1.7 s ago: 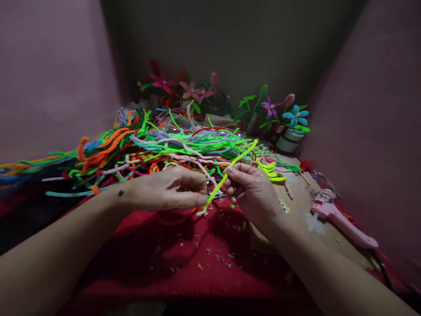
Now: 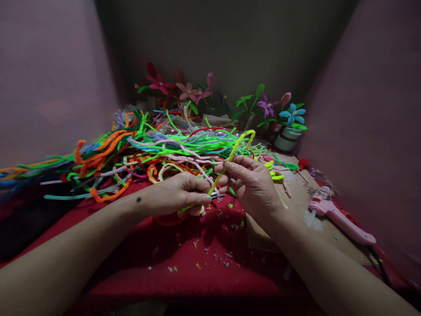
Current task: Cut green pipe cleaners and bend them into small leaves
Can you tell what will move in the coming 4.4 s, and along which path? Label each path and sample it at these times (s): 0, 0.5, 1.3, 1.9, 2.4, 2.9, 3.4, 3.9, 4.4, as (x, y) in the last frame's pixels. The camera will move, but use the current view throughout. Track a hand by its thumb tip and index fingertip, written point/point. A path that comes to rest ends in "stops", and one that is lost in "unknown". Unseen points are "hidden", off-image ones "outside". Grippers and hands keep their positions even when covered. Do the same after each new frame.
neon yellow-green pipe cleaner: (220, 174) (215, 179) (215, 176) (212, 179) (213, 178) (217, 174) (231, 149) (230, 149) (218, 159)
red-handled scissors: (199, 205) (199, 205) (199, 205) (199, 205) (199, 205) (199, 205) (199, 205) (198, 198) (189, 161)
left hand: (216, 200)/(204, 211) (218, 182)/(212, 188) (214, 180)/(210, 191) (214, 183)/(209, 191) (213, 179)/(206, 189) (210, 184)/(203, 194) (191, 191)/(186, 196) (183, 202)/(191, 201) (190, 175)/(199, 165)
right hand: (227, 163)/(229, 165) (219, 173)/(224, 175) (216, 174)/(222, 180) (215, 173)/(220, 184) (213, 175)/(216, 185) (231, 159)/(227, 164) (259, 141)/(260, 145) (255, 143)/(257, 146) (245, 152)/(247, 153)

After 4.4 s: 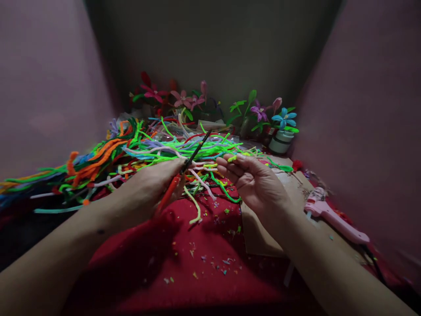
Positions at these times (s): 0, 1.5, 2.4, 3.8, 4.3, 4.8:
neon yellow-green pipe cleaner: (212, 166) (201, 170) (206, 177) (222, 175) stops
red-handled scissors: (183, 169) (200, 177) (200, 175) (194, 170) (192, 170) (186, 166)
left hand: (184, 183)/(194, 172) (186, 179)/(196, 165) (187, 179)/(195, 165) (211, 189)/(207, 172) (210, 189)/(205, 172) (194, 188)/(195, 170)
right hand: (237, 158)/(239, 159) (229, 171)/(235, 169) (229, 170)/(237, 168) (228, 164)/(233, 160) (237, 159)/(244, 154) (240, 153)/(243, 155)

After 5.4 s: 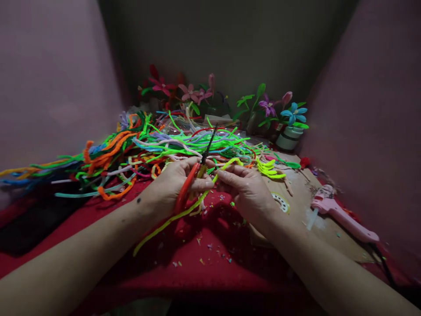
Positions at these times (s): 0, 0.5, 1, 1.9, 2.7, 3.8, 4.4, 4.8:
neon yellow-green pipe cleaner: (203, 197) (198, 195) (207, 180) (210, 166) (190, 162) (211, 173) (214, 180) (214, 180)
red-handled scissors: (201, 163) (201, 163) (191, 150) (202, 172) (203, 171) (195, 156) (205, 165) (203, 167)
left hand: (216, 184)/(216, 167) (213, 182)/(214, 166) (194, 168)/(195, 148) (193, 179)/(198, 163) (189, 178)/(197, 163) (202, 173)/(201, 154) (209, 185)/(217, 171) (206, 186)/(213, 171)
right hand: (218, 173)/(219, 175) (223, 169)/(224, 172) (234, 160)/(236, 163) (245, 154)/(247, 157) (243, 159)/(244, 159) (236, 161)/(237, 163) (230, 161)/(233, 166) (231, 160)/(234, 164)

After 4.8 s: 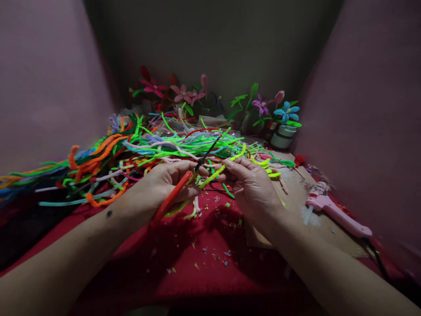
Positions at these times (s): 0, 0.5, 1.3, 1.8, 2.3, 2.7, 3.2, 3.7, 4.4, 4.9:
neon yellow-green pipe cleaner: (207, 182) (211, 186) (211, 189) (212, 190) (210, 188) (207, 192) (190, 212) (188, 212) (195, 209) (229, 172)
red-handled scissors: (196, 169) (196, 177) (196, 174) (196, 175) (195, 175) (195, 175) (197, 172) (200, 172) (206, 180) (216, 189)
left hand: (199, 188)/(206, 172) (187, 183)/(193, 170) (180, 181)/(191, 169) (177, 181)/(189, 171) unknown
right hand: (224, 161)/(226, 165) (230, 157)/(234, 160) (233, 158)/(237, 161) (234, 159)/(235, 162) (233, 160)/(236, 162) (230, 165)/(233, 164) (210, 176)/(215, 183) (217, 168)/(223, 172) (224, 164)/(232, 163) (230, 159)/(236, 157)

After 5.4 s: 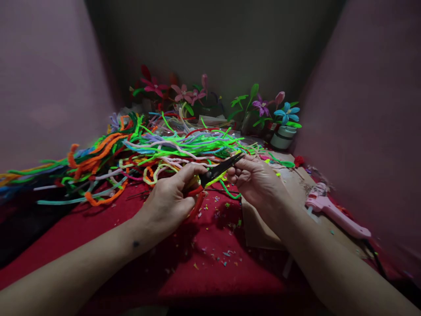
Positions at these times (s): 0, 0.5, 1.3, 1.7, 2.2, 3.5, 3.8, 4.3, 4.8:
neon yellow-green pipe cleaner: (209, 183) (208, 182) (208, 185) (202, 176) (199, 175) (197, 178) (199, 166) (189, 167) (188, 169)
red-handled scissors: (204, 179) (201, 172) (195, 162) (190, 157) (195, 161) (183, 155) (190, 167) (198, 177) (199, 177)
left hand: (198, 194)/(207, 176) (202, 192)/(204, 172) (213, 187)/(202, 164) (196, 179)/(195, 156) (186, 179)/(194, 159) (194, 175)/(193, 158) (191, 185)/(196, 171) (192, 191)/(194, 179) (189, 190)/(193, 181)
right hand: (230, 162)/(237, 158) (232, 158)/(240, 155) (228, 160)/(236, 158) (227, 165)/(230, 161) (222, 166)/(221, 158) (225, 161)/(227, 163) (231, 158)/(234, 158) (235, 157)/(236, 153) (231, 159)/(232, 155)

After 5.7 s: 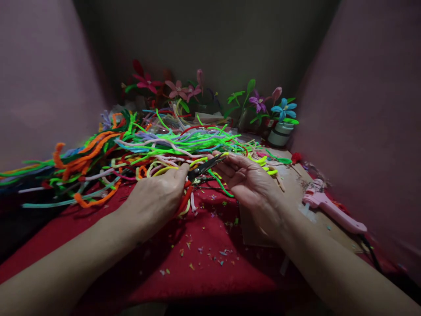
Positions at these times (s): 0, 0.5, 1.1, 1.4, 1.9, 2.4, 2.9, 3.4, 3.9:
neon yellow-green pipe cleaner: (175, 168) (172, 166) (173, 171) (174, 172) (174, 174) (169, 211) (170, 227) (168, 224) (169, 219)
red-handled scissors: (193, 174) (192, 174) (194, 174) (195, 174) (189, 165) (181, 154) (194, 167) (189, 166) (191, 165)
left hand: (174, 185)/(186, 168) (171, 183)/(185, 163) (175, 188)/(184, 174) (177, 188)/(186, 176) unknown
right hand: (227, 159)/(232, 156) (226, 158)/(230, 155) (227, 158)/(231, 156) (226, 159)/(229, 155) (226, 159)/(228, 157) (230, 157)/(231, 157) (232, 154)/(235, 155) (235, 153)/(236, 152) (235, 148)/(235, 153)

